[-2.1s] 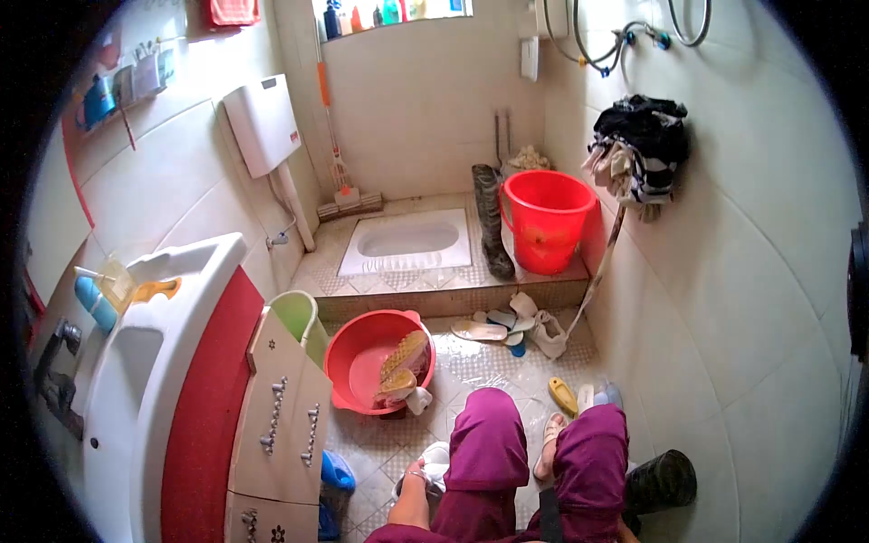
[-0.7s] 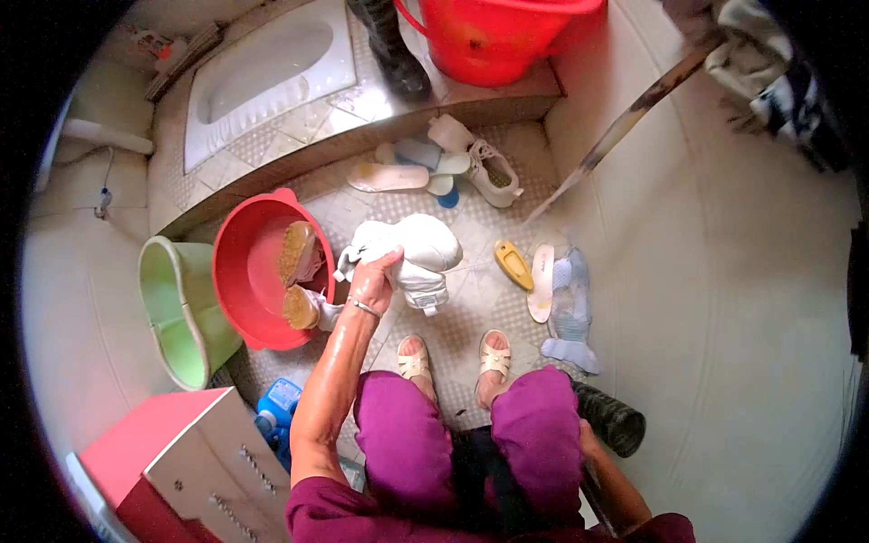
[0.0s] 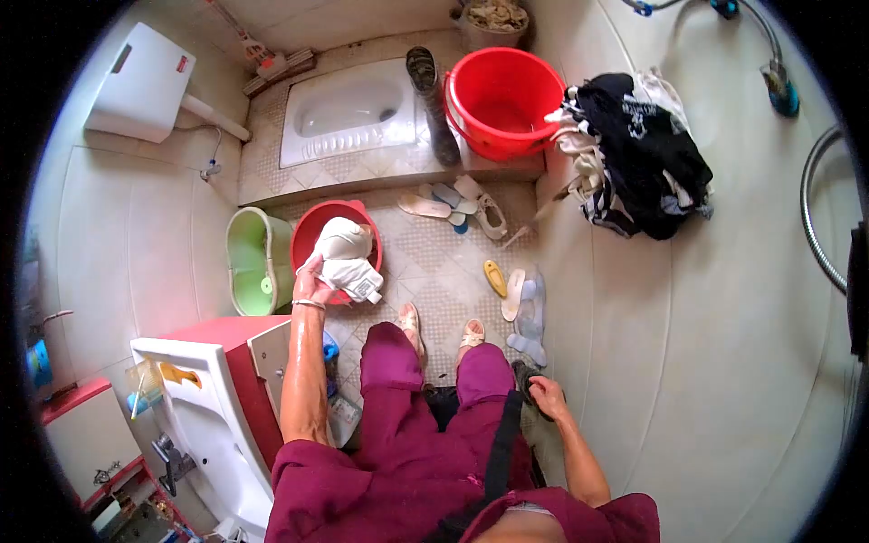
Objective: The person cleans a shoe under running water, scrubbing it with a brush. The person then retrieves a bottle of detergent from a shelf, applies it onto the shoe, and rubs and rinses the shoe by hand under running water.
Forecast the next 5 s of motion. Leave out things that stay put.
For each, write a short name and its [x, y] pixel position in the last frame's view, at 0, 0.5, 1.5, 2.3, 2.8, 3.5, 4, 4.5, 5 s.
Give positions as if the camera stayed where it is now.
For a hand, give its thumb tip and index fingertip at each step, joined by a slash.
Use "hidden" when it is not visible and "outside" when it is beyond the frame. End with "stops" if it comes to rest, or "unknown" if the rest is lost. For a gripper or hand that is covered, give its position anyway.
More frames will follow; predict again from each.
pair of white sneakers: [346, 258] [318, 212] [278, 87] [280, 31] [234, 30] [180, 84] [179, 93] [179, 98] [184, 101]
white detergent bottle: hidden hidden hidden hidden outside [227, 44] stops
left hand: [319, 252]/[329, 245] [294, 210]/[312, 205] [254, 89]/[272, 85] [266, 32]/[274, 32] [244, 24]/[236, 30] [197, 68]/[188, 76] [197, 76]/[187, 85] [197, 82]/[188, 91] [201, 85]/[191, 94]
right hand: [533, 387]/[532, 379] [496, 277]/[495, 266] unknown

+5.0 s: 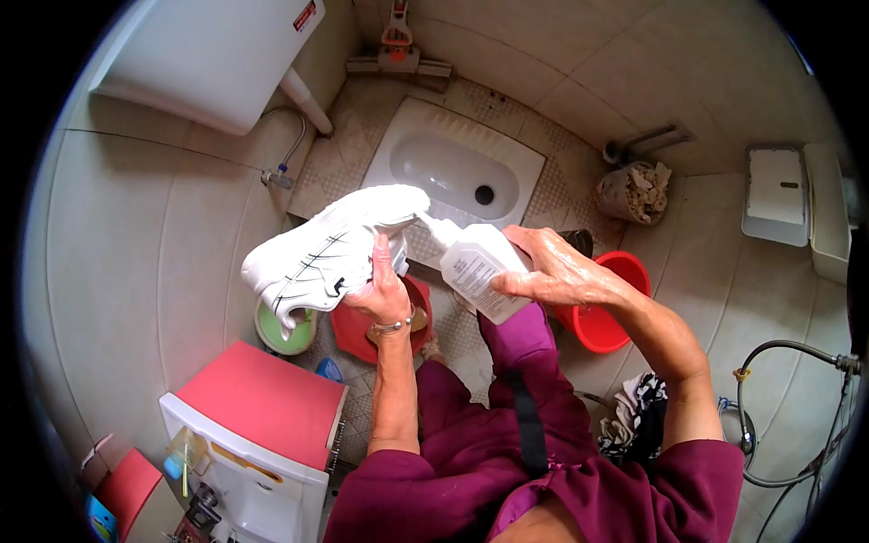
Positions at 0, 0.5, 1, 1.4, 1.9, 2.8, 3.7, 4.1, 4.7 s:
pair of white sneakers: [334, 244] [346, 247] [388, 237] [425, 221] [406, 235] [408, 234] [480, 108] [514, 95] [456, 240]
white detergent bottle: [482, 267] [499, 267] [519, 244] [552, 235] [497, 270] [609, 175] hidden hidden hidden
left hand: [378, 238]/[349, 234] [384, 243]/[360, 237] [385, 236]/[368, 225] [398, 219]/[398, 202] [376, 229]/[396, 210] [404, 245]/[403, 237] [476, 116]/[467, 108] [517, 101]/[503, 92] [481, 250]/[469, 225]
right hand: [502, 281]/[505, 256] [517, 283]/[516, 257] [537, 285]/[533, 233] [565, 275]/[567, 225] [510, 305]/[509, 256] [617, 216]/[621, 169] unknown

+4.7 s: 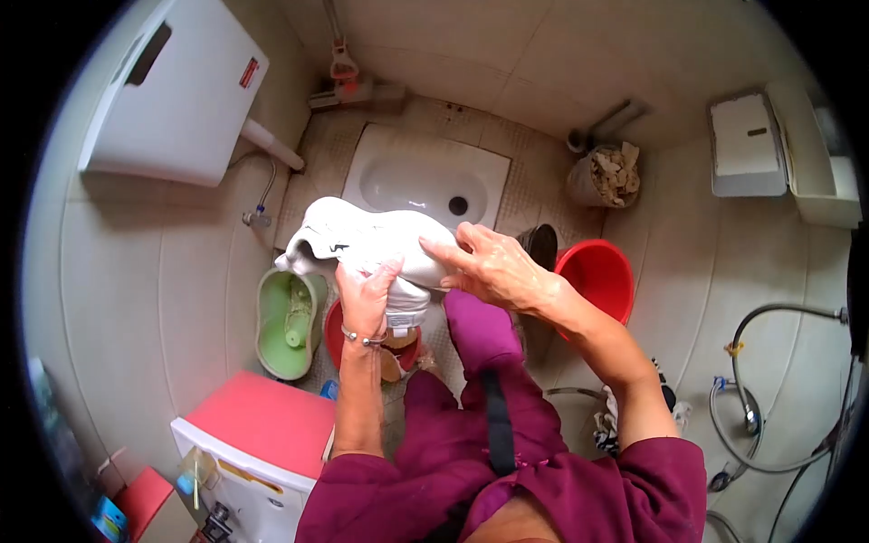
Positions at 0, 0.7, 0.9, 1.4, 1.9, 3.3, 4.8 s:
pair of white sneakers: [377, 247] [384, 395] [403, 390] [451, 394] [449, 431] [446, 406] [434, 406]
left hand: [399, 252]/[389, 232] [403, 402]/[395, 381] [417, 397]/[410, 377] [462, 403]/[455, 385] [459, 437]/[454, 425] [452, 411]/[448, 401] [440, 414]/[440, 402]
right hand: [452, 276]/[430, 245] [436, 418]/[429, 403] [444, 421]/[447, 409] [477, 423]/[484, 414] [470, 449]/[471, 441] [460, 422]/[463, 416] [452, 414]/[450, 410]

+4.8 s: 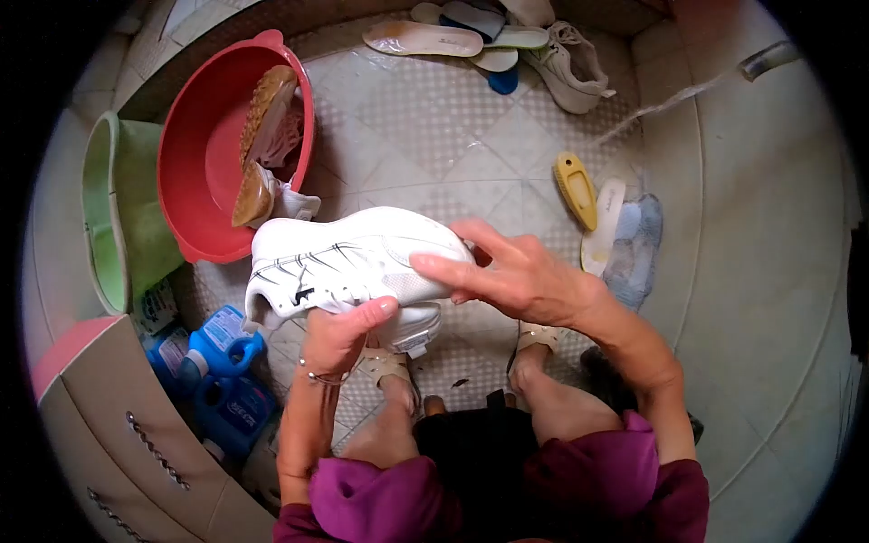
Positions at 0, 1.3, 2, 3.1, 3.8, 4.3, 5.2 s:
pair of white sneakers: [358, 266] [376, 285] stops
left hand: [393, 300]/[385, 247] [406, 294]/[402, 261] [407, 294]/[403, 263] [405, 292]/[400, 262] [413, 294]/[409, 265] [411, 293]/[406, 263] [408, 292]/[401, 263]
right hand: [457, 295]/[431, 267] [469, 327]/[455, 295] [467, 327]/[452, 296] [464, 325]/[448, 292] [470, 329]/[458, 295] [470, 332]/[462, 296] [466, 322]/[447, 293]

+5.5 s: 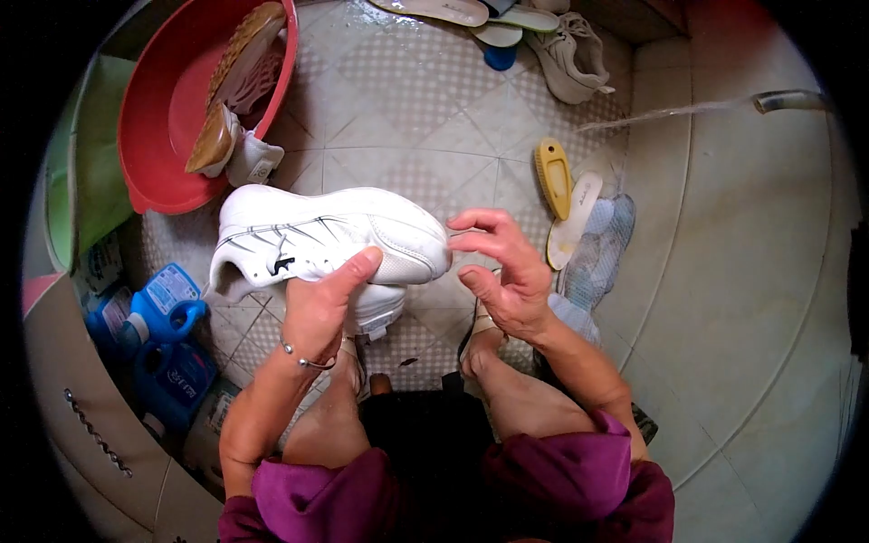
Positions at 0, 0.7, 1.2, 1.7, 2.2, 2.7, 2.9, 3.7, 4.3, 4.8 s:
pair of white sneakers: [334, 244] [343, 257] [346, 260] [330, 255] [336, 253] [338, 259] [340, 263] [350, 264] [360, 260] [358, 255]
left hand: [375, 252]/[366, 222] [391, 272]/[381, 235] [393, 268]/[385, 235] [389, 259]/[386, 236] [382, 259]/[367, 225] [382, 268]/[365, 231] [390, 273]/[372, 233] [392, 275]/[377, 237] [396, 273]/[379, 236] [400, 277]/[385, 240]
right hand: [450, 283]/[450, 238] [438, 301]/[438, 273] [436, 285]/[434, 261] [430, 239]/[446, 210] [435, 248]/[445, 226] [438, 264]/[450, 240] [408, 255]/[430, 237] [442, 271]/[457, 254] [449, 269]/[456, 248] [452, 268]/[466, 252]

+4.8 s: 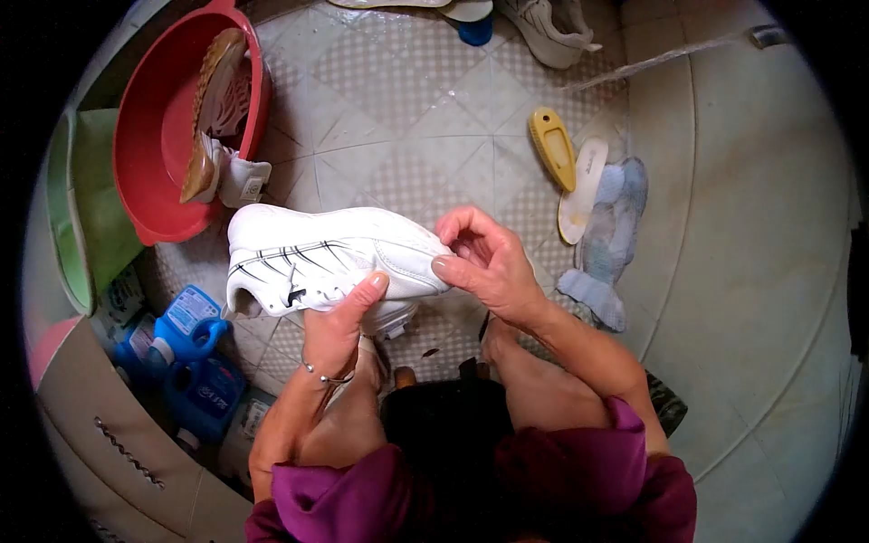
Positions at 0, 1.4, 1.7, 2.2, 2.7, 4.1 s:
left hand: [382, 279]/[367, 241] [396, 302]/[382, 264] [389, 294]/[375, 258] [393, 295]/[375, 250] [397, 304]/[384, 265] [412, 313]/[404, 276]
right hand: [431, 264]/[448, 244] [422, 250]/[431, 252] [448, 263]/[455, 263] [460, 294]/[445, 250] [457, 316]/[444, 266] [468, 319]/[443, 274]

